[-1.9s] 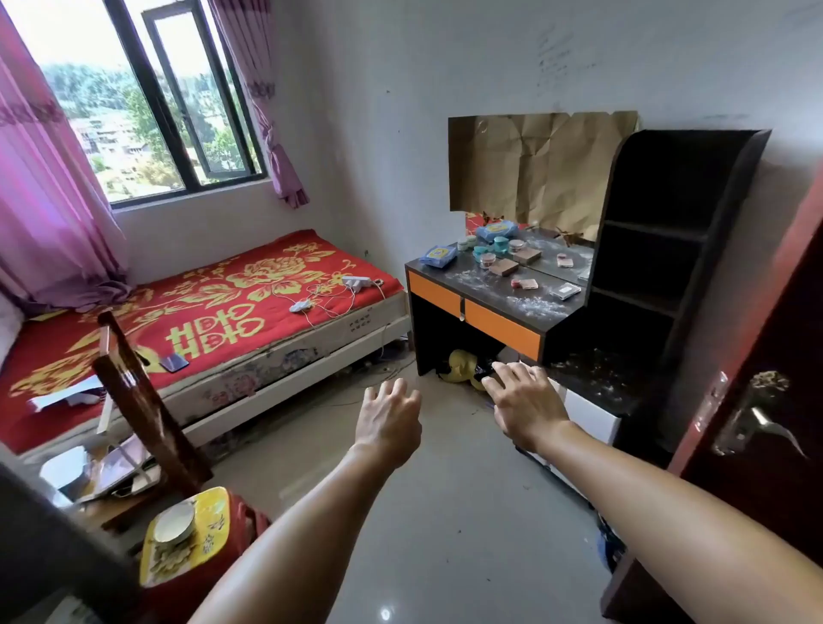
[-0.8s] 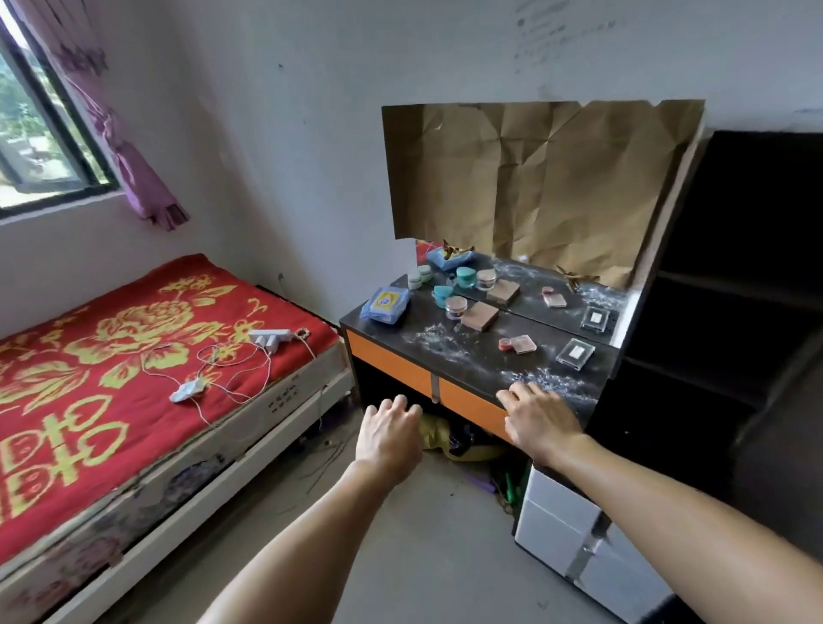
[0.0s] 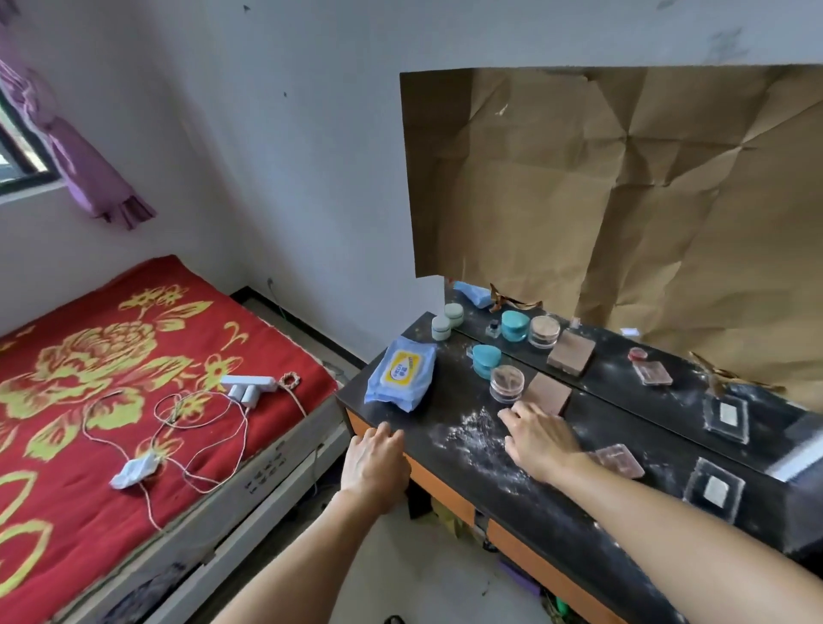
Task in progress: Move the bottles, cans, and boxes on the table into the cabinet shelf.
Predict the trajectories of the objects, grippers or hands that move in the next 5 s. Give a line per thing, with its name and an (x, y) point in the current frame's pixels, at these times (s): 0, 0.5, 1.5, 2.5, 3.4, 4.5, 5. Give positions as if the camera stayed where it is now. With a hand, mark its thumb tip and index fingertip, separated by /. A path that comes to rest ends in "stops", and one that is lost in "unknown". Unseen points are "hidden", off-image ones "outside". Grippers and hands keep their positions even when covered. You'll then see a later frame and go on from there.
small white jar: (441, 328) (441, 328) hidden (635, 491) outside outside outside
small square glass bottle: (471, 350) (471, 350) (462, 343) outside outside outside outside
left hand: (401, 452)/(403, 443) (404, 374)/(408, 370) (437, 340)/(450, 328) (629, 505)/(666, 484) outside outside outside
right hand: (509, 432)/(505, 418) (484, 376)/(487, 361) (465, 353)/(465, 347) outside outside outside outside

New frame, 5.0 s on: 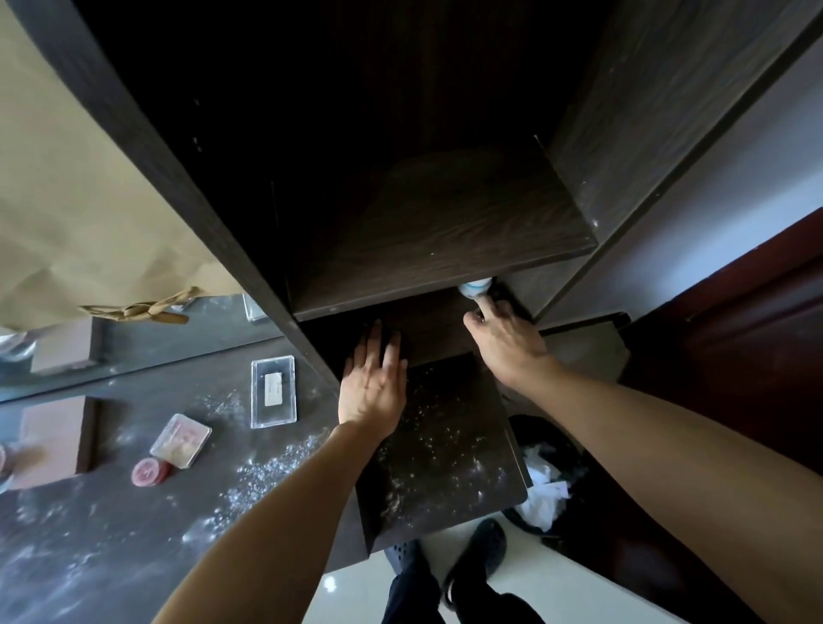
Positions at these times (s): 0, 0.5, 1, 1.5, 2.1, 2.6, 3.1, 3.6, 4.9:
teal jar: outside outside outside outside outside outside outside (57, 590) (434, 321)
round clear powder jar: outside outside outside outside outside outside outside outside (511, 439)
left hand: (401, 362)/(391, 338) (365, 432)/(364, 415) outside outside outside outside outside outside/(67, 536) (432, 347)/(423, 292)
right hand: (494, 332)/(478, 316) (472, 392)/(463, 377) (244, 526)/(240, 513) outside outside outside outside outside (495, 471)/(520, 405)

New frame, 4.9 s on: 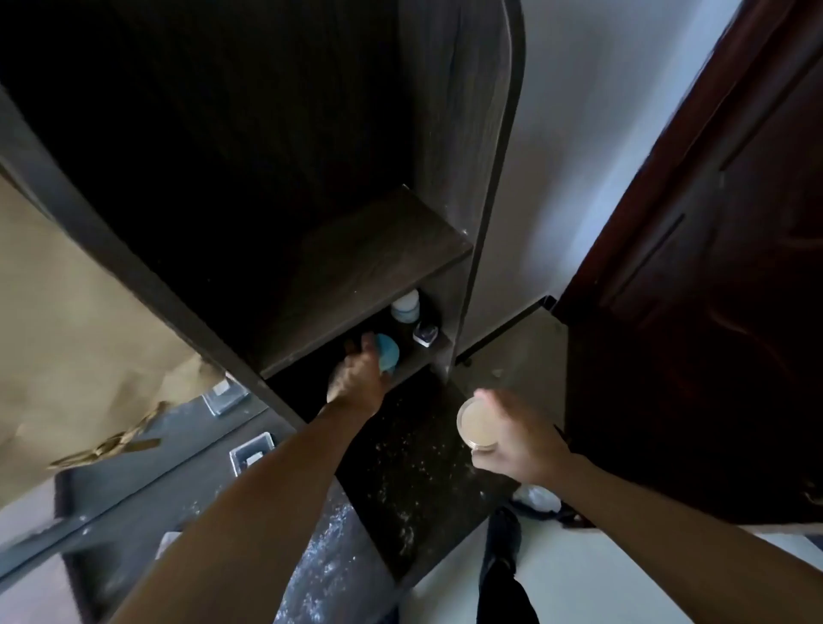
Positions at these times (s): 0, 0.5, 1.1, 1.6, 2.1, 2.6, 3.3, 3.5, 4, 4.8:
teal jar: (383, 351) (378, 324) stops
round clear powder jar: (478, 423) (470, 390) (363, 381) (342, 370) stops
flat pink box: (39, 594) (39, 594) (39, 594) (39, 594) (39, 594) (39, 594) (37, 612) (45, 605) outside (218, 523)
small red jar: (153, 604) (153, 604) (153, 604) (153, 604) (153, 604) (153, 604) (151, 610) (150, 607) outside (327, 455)
left hand: (388, 374)/(365, 331) (388, 339)/(358, 321) (298, 428)/(296, 440) (295, 434)/(291, 433) outside outside (48, 621)/outside (86, 599)/(26, 611) outside (257, 589)/(193, 509)
right hand: (474, 454)/(475, 393) (482, 413)/(462, 367) (374, 400)/(347, 354) (359, 390)/(336, 359) (317, 539)/(309, 514) outside (158, 618)/(153, 609) (148, 618)/(146, 604) outside/(134, 621) (358, 476)/(350, 449)

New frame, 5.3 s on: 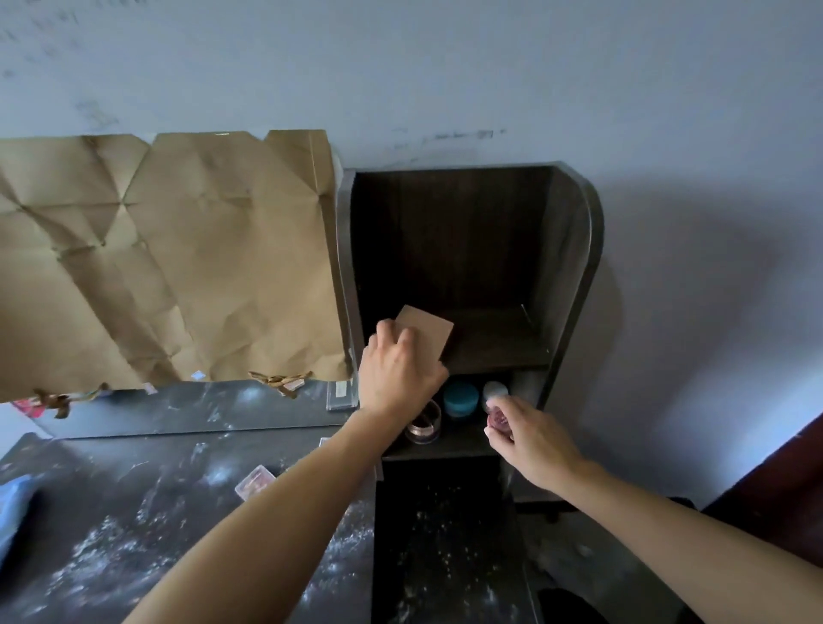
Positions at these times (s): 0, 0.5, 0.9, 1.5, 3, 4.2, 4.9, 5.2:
flat pink box: (419, 340) (413, 332) (404, 329) (395, 330) stops
small red jar: (499, 419) (490, 366) (445, 316) stops
small clear pink case: (256, 484) (256, 484) (256, 484) (256, 484) (262, 477) (328, 447) (453, 345) (448, 342)
black case with clear lid: (328, 460) (328, 460) (328, 460) hidden (326, 451) (445, 439) (503, 330) (501, 324)
left hand: (440, 364)/(411, 339) (420, 336)/(407, 344) (394, 386)/(404, 362) (354, 442)/(355, 434) (266, 484)/(259, 463) (334, 462)/(335, 403) (464, 364)/(449, 325) (449, 357)/(448, 331)
right hand: (485, 429)/(488, 403) (477, 378)/(484, 350) (438, 323)/(441, 300) (428, 364)/(431, 358) (308, 475)/(348, 435) (421, 472)/(466, 436) (488, 350)/(516, 324) (487, 342)/(501, 323)

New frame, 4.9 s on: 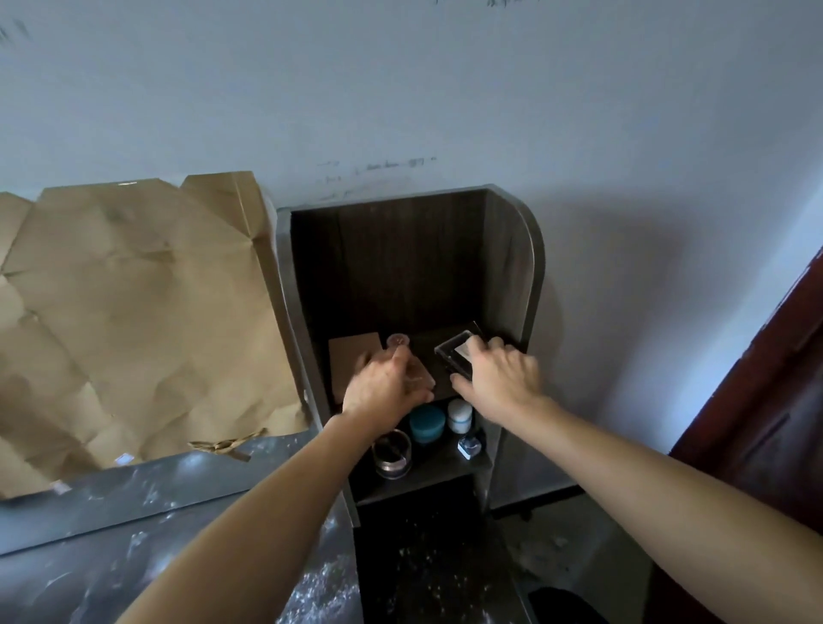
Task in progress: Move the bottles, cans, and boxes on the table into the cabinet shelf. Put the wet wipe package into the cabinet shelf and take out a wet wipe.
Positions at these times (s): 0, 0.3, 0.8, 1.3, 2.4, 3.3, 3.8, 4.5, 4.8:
blue wet wipe package: outside outside outside outside outside outside outside (363, 588) (422, 423)
left hand: (431, 392)/(409, 354) (415, 388)/(409, 360) (409, 386)/(407, 376) (251, 549)/(261, 535) outside outside outside (271, 585)/(264, 574) (320, 450)/(317, 400)
right hand: (452, 374)/(475, 343) (449, 365)/(459, 344) (455, 371)/(455, 342) (344, 479)/(347, 465) outside outside outside (411, 548)/(417, 585) (479, 391)/(485, 430)

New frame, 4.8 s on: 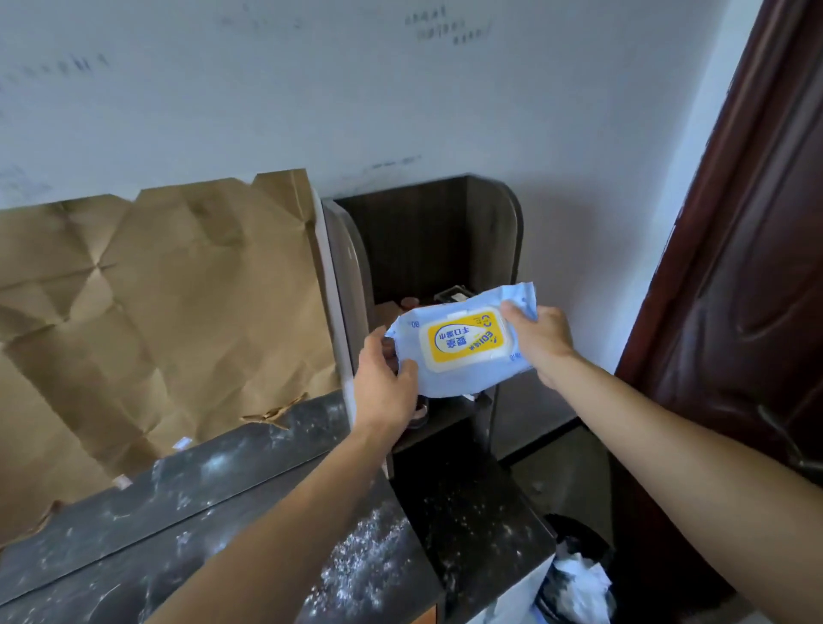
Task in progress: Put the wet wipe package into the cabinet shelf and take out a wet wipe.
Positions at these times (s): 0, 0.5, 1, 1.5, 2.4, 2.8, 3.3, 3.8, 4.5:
blue wet wipe package: (463, 340) (447, 271) (457, 276) (452, 271) (439, 283) stops
left hand: (405, 360)/(391, 330) (422, 301)/(411, 297) (422, 279)/(403, 269) (418, 278)/(407, 279) (413, 348)/(396, 326) (411, 337)/(393, 321) (413, 303)/(406, 310) (408, 290)/(399, 298) (406, 290)/(400, 299)
right hand: (504, 303)/(513, 328) (489, 268)/(491, 281) (479, 259)/(474, 286) (443, 280)/(443, 288) (432, 307)/(423, 287) (432, 272)/(438, 281) (429, 269)/(443, 279) (428, 272)/(425, 274) (437, 292)/(440, 280)

